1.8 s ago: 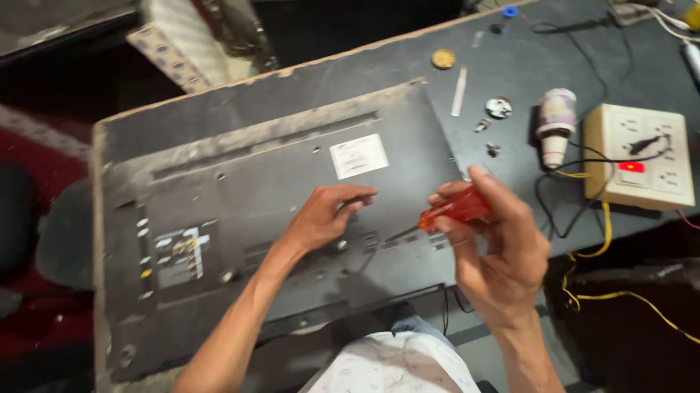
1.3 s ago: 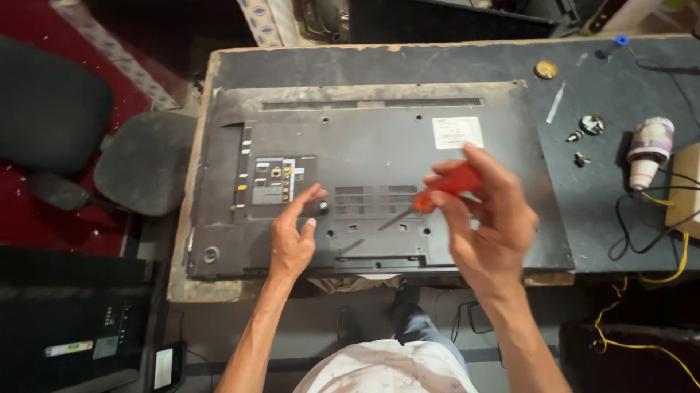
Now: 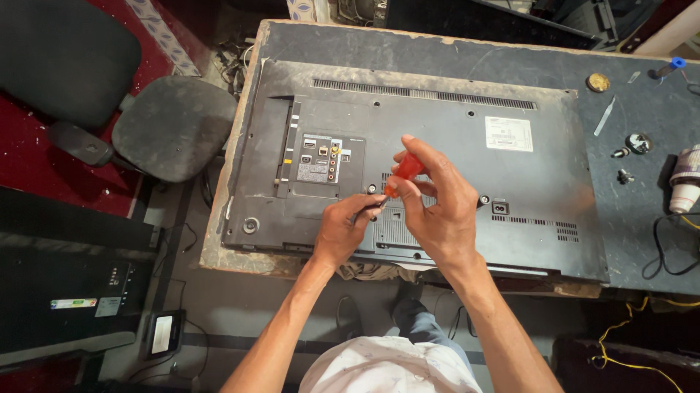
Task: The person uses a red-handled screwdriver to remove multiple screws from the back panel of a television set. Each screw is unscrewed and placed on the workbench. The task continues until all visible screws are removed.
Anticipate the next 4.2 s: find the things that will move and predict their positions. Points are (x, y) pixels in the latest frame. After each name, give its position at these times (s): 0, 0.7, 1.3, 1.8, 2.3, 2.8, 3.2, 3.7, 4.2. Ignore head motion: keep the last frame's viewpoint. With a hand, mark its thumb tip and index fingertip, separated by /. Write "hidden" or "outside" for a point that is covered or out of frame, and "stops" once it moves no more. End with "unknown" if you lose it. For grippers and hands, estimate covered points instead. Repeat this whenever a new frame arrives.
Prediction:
red-handled screwdriver: (400, 177) (398, 177) (388, 187) (397, 176) (387, 178) (390, 177) (389, 178) (394, 175) (401, 166)
left hand: (374, 209)/(382, 195) (368, 206)/(380, 194) (386, 207)/(394, 203) (394, 206)/(391, 198) (391, 205)/(401, 191) (395, 210)/(382, 197) (394, 213)/(396, 195) (391, 212)/(382, 200) (375, 209)/(375, 197)
right hand: (391, 178)/(406, 136) (381, 178)/(404, 139) (418, 148)/(372, 162) (375, 168)/(374, 142) (368, 177)/(366, 150) (374, 175)/(368, 150) (375, 178)/(370, 151) (383, 180)/(377, 131) (392, 168)/(392, 113)

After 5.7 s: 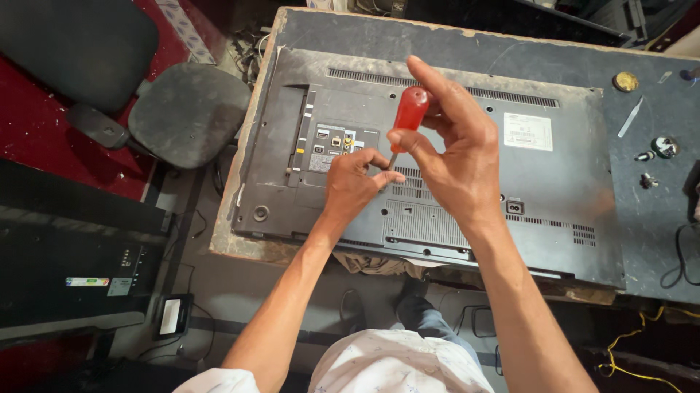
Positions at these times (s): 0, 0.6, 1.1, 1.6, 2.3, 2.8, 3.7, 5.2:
red-handled screwdriver: (404, 129) (404, 130) (408, 131) (404, 124) (406, 122) (396, 147) (409, 136) (418, 120)
screw with black spacer: hidden (382, 180) (381, 181) (379, 181) (374, 179) (363, 185) (368, 180) (364, 178)
left hand: (400, 176)/(389, 170) (393, 194)/(387, 165) (387, 192)/(386, 174) (385, 189)/(390, 172) (382, 190)/(384, 174) (368, 197)/(365, 179) (371, 194)/(376, 175) (374, 187)/(378, 175)
right hand: (386, 133)/(411, 55) (386, 154)/(387, 136) (389, 156)/(393, 139) (381, 158)/(386, 143) (395, 151)/(394, 130) (390, 165)/(391, 148) (392, 157)/(393, 131) (399, 142)/(398, 119)

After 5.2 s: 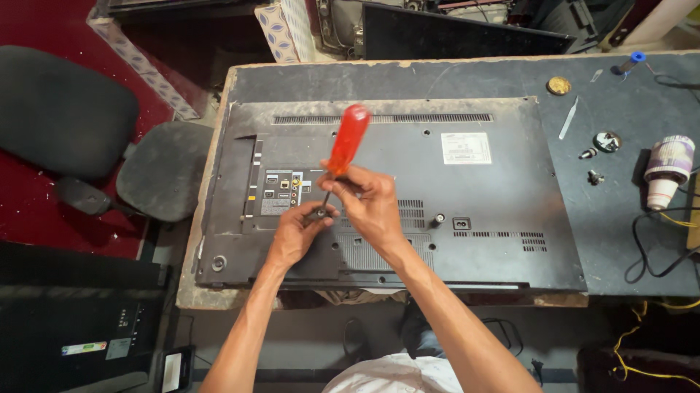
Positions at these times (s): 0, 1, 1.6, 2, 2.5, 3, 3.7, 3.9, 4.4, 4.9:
red-handled screwdriver: (341, 158) outside outside outside outside (585, 225) (485, 209) (465, 209) (472, 188) (472, 187)
screw with black spacer: (317, 214) (574, 153) (588, 148) (598, 145) (610, 140) stops
left hand: (329, 220)/(332, 208) (587, 120)/(587, 139) (564, 129)/(560, 143) (591, 139)/(578, 143) (609, 141)/(603, 122) (466, 184)/(490, 176) (413, 232)/(447, 217) (435, 233)/(452, 221) (446, 229)/(458, 221) (449, 229)/(459, 223)
right hand: (328, 181)/(323, 160) (699, 269)/outside outside (693, 228)/outside (692, 228)/(691, 229) (544, 221)/(570, 204) (461, 212)/(483, 196) (446, 208)/(469, 190) (514, 150)/(448, 186) (446, 176)/(460, 136)

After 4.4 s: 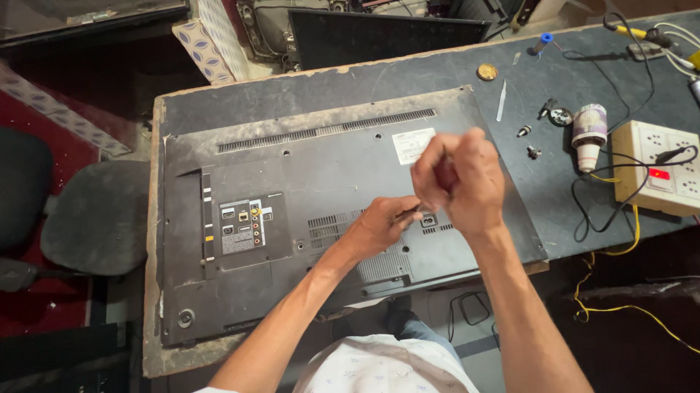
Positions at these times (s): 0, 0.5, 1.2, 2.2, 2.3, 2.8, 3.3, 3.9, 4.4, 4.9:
red-handled screwdriver: (443, 178) (443, 176) (434, 169) (426, 171) (425, 166) (427, 179) (432, 185) (581, 185) outside (695, 226)
screw with black spacer: (407, 225) (407, 224) hidden hidden hidden (404, 222) (405, 224) (437, 197) (496, 163) (541, 137)
left hand: (420, 218)/(430, 208) (424, 217)/(431, 210) (427, 216)/(416, 209) (416, 211)/(428, 202) (425, 213)/(423, 203) (407, 235)/(410, 212) (409, 235)/(410, 220) (446, 205)/(442, 196) (501, 145)/(495, 146) (529, 134)/(524, 117)
right hand: (478, 135)/(419, 179) (415, 169)/(422, 128) (412, 177)/(439, 118) (415, 190)/(417, 179) (416, 192)/(416, 179) (417, 197)/(418, 181) (422, 201)/(423, 185) (546, 195)/(551, 183) (689, 265)/outside (634, 232)/(647, 226)

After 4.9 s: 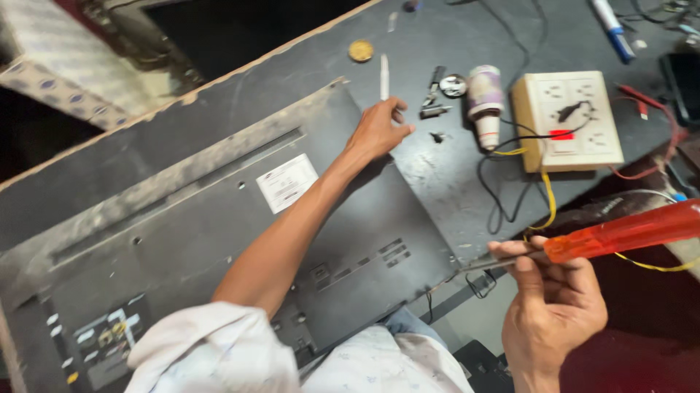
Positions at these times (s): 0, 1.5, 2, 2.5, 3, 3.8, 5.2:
red-handled screwdriver: (585, 243) (306, 320) (299, 313) (304, 316) (299, 314) (283, 311) (287, 317)
left hand: (416, 124)/(407, 103) (165, 368)/(148, 336) (212, 355)/(206, 321) (220, 336)/(226, 304) (233, 337)/(240, 305) (295, 322)/(301, 307) (296, 325)/(300, 310)
right hand: (524, 257)/(536, 249) (284, 335)/(287, 332) (281, 330)/(283, 326) (284, 331)/(284, 324) (279, 331)/(281, 325) (266, 337)/(265, 318) (261, 334)/(264, 298)

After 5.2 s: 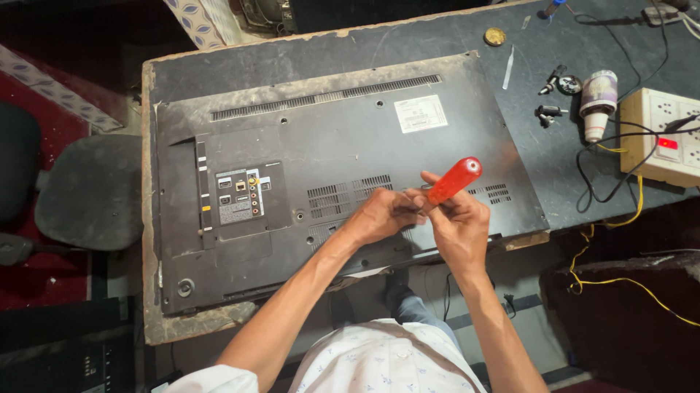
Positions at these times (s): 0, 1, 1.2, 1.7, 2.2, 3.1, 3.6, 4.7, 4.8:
red-handled screwdriver: (443, 190) (431, 181) (434, 181) (437, 180) (433, 179) (480, 185) (632, 222) (636, 197) (626, 198)
left hand: (419, 219)/(424, 209) (422, 217)/(433, 187) (419, 215)/(428, 182) (419, 213)/(426, 201) (421, 220)/(435, 187) (418, 212)/(422, 203) (526, 124)/(529, 122) (530, 214)/(560, 205) (536, 219)/(566, 212)
right hand: (418, 197)/(424, 174) (415, 193)/(425, 162) (414, 193)/(427, 159) (417, 195)/(425, 159) (413, 195)/(424, 157) (453, 193)/(480, 152) (597, 214)/(644, 195) (602, 202)/outside (592, 204)/outside

